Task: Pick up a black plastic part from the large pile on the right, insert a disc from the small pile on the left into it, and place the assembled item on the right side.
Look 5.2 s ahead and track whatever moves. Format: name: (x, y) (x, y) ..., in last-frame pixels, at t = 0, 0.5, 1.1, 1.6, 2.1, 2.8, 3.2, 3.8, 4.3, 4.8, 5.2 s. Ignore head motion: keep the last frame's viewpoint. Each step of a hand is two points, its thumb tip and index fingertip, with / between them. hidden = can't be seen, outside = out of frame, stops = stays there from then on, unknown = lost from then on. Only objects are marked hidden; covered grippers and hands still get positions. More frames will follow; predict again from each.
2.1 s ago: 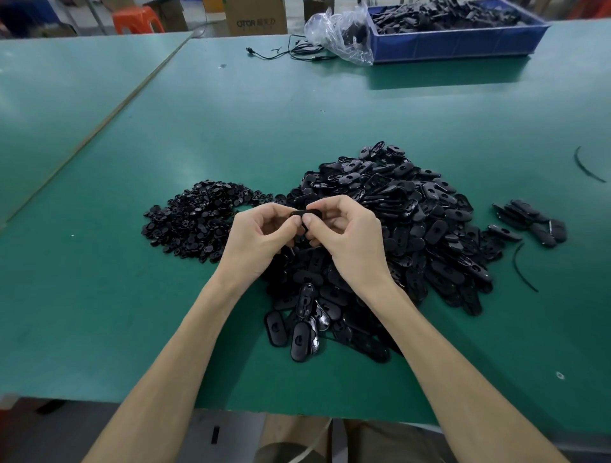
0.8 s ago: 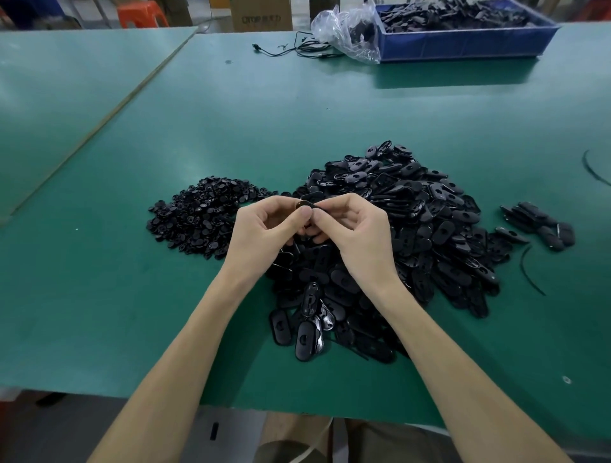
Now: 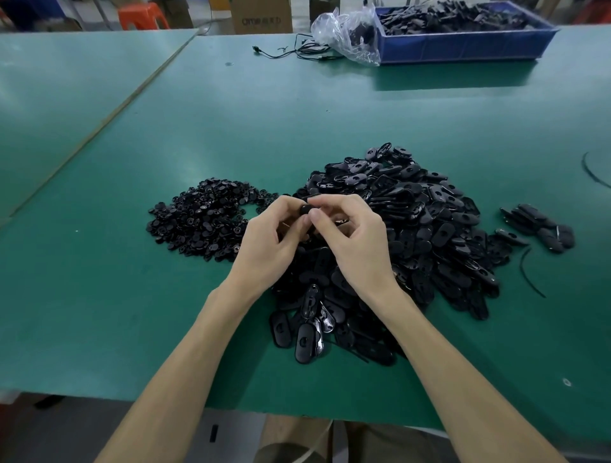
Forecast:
black oval plastic part: (307, 209) (307, 211) (310, 215) (308, 220) (313, 212) (321, 193) (392, 188) (508, 214) stops
left hand: (307, 218)/(310, 215) (309, 213)/(312, 215) (305, 220)/(313, 222) (306, 224)/(312, 227) (310, 220)/(315, 218) (259, 203)/(268, 191) (251, 211)/(250, 202) (252, 208)/(257, 208) (252, 204)/(258, 204) (263, 201)/(270, 197) (268, 205)/(276, 200)
right hand: (314, 212)/(312, 200) (312, 208)/(319, 216) (315, 213)/(318, 218) (309, 220)/(316, 226) (319, 212)/(323, 218) (334, 192)/(336, 195) (403, 184)/(406, 189) (518, 207)/(520, 208) (411, 211)/(420, 197) (368, 207)/(376, 196) (363, 209)/(371, 201)

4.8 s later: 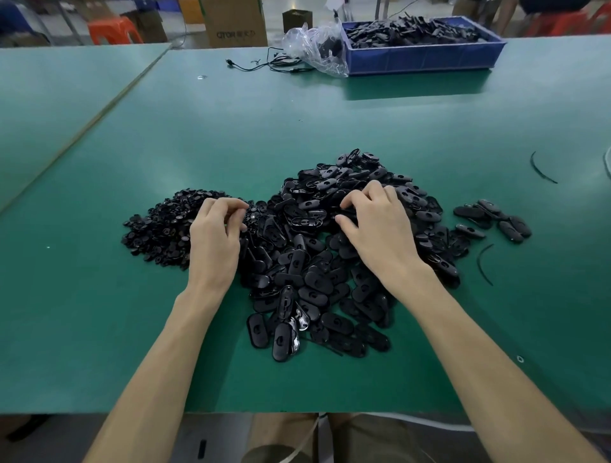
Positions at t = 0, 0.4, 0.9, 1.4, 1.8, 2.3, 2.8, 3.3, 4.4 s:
black oval plastic part: hidden (343, 216) (349, 209) (359, 207) (354, 203) (345, 195) (345, 202) (346, 200) (353, 196)
small black disc: hidden (251, 214) (303, 210) (355, 179) (327, 181) (334, 186) (332, 185) (339, 190) (340, 186)
left hand: (239, 209)/(245, 205) (243, 213)/(251, 207) (295, 216)/(301, 208) (347, 187)/(351, 180) (320, 188)/(324, 181) (327, 193)/(330, 186) (325, 192)/(327, 184) (336, 198)/(336, 189) (335, 194)/(333, 182)
right hand: (340, 211)/(347, 200) (335, 213)/(343, 204) (343, 210)/(342, 196) (351, 205)/(348, 190) (348, 205)/(347, 190) (346, 204)/(345, 187) (348, 206)/(342, 188) (351, 203)/(348, 181) (355, 204)/(360, 174)

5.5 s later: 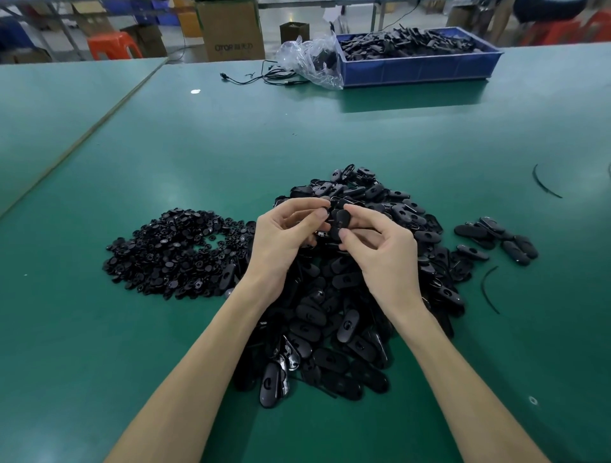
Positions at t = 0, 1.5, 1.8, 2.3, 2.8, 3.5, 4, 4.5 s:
left hand: (323, 216)/(324, 208) (331, 223)/(325, 216) (332, 222)/(333, 214) (337, 228)/(337, 222) (332, 231)/(338, 222) (331, 233)/(337, 226) (335, 232)/(340, 227) (322, 217)/(329, 211)
right hand: (342, 232)/(345, 206) (343, 227)/(349, 219) (346, 226)/(350, 217) (344, 226)/(350, 219) (346, 226)/(350, 218) (340, 228)/(351, 221) (344, 229)/(355, 224) (338, 238)/(343, 213)

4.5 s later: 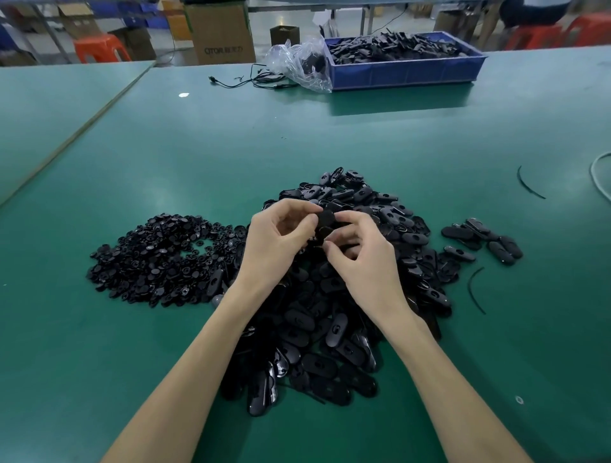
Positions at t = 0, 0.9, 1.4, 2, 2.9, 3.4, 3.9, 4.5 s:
black oval plastic part: (324, 222) (406, 224) (452, 225) stops
left hand: (310, 222)/(316, 215) (452, 222)/(466, 221) (301, 209)/(324, 203) (288, 247)/(292, 237) (291, 238)/(288, 233) (281, 236)/(287, 232) (189, 241)/(192, 239) (238, 216)/(235, 214)
right hand: (326, 242)/(331, 216) (310, 256)/(314, 235) (314, 259)/(312, 250) (311, 254)/(311, 238) (303, 254)/(303, 227) (301, 254)/(304, 242) (303, 260)/(307, 245) (306, 256)/(310, 240)

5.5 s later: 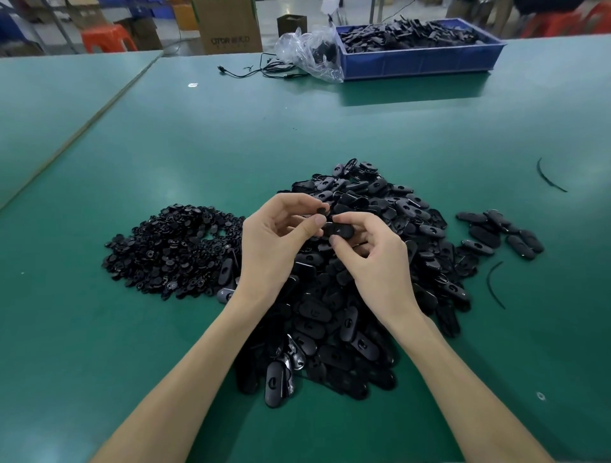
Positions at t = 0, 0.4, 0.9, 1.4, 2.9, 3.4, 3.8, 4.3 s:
black oval plastic part: (338, 230) (339, 230) (342, 221) (334, 219) (325, 230) stops
small black disc: (324, 212) (327, 219) (328, 218) (331, 223) hidden hidden hidden hidden
left hand: (321, 220)/(316, 208) (324, 224)/(319, 219) (324, 223)/(323, 218) (326, 227)/(323, 227) (330, 239)/(320, 231) (326, 239)/(328, 231) (321, 243)/(327, 236) (324, 239)/(327, 231)
right hand: (334, 239)/(334, 219) (333, 236)/(340, 229) (346, 224)/(349, 222) (337, 235)/(339, 219) (339, 235)/(334, 225) (339, 234)/(335, 222) (333, 239)/(330, 229) (340, 234)/(338, 225)

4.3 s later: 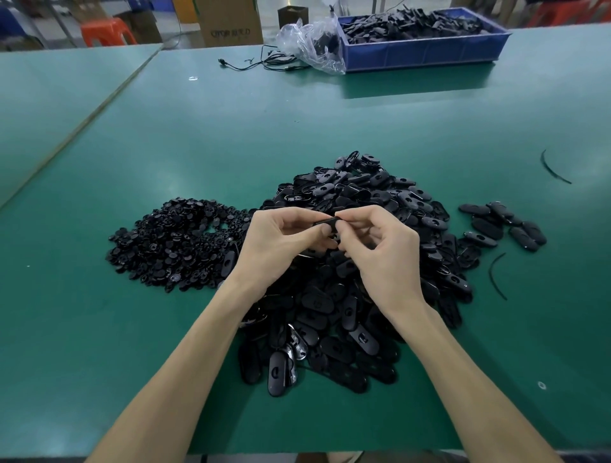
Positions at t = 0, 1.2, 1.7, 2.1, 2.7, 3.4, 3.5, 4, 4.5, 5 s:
black oval plastic part: (327, 224) hidden (496, 243) stops
black oval plastic part: hidden hidden hidden hidden (345, 215) (345, 211) (339, 210) (336, 209) (336, 206) (330, 214)
left hand: (326, 231)/(329, 222) (492, 227)/(488, 226) (314, 178)/(324, 171) (212, 217)/(204, 208) (224, 211)/(221, 209) (328, 217)/(326, 207) (319, 214)/(318, 206) (314, 219)/(318, 211) (312, 213)/(316, 205) (316, 218)/(319, 213)

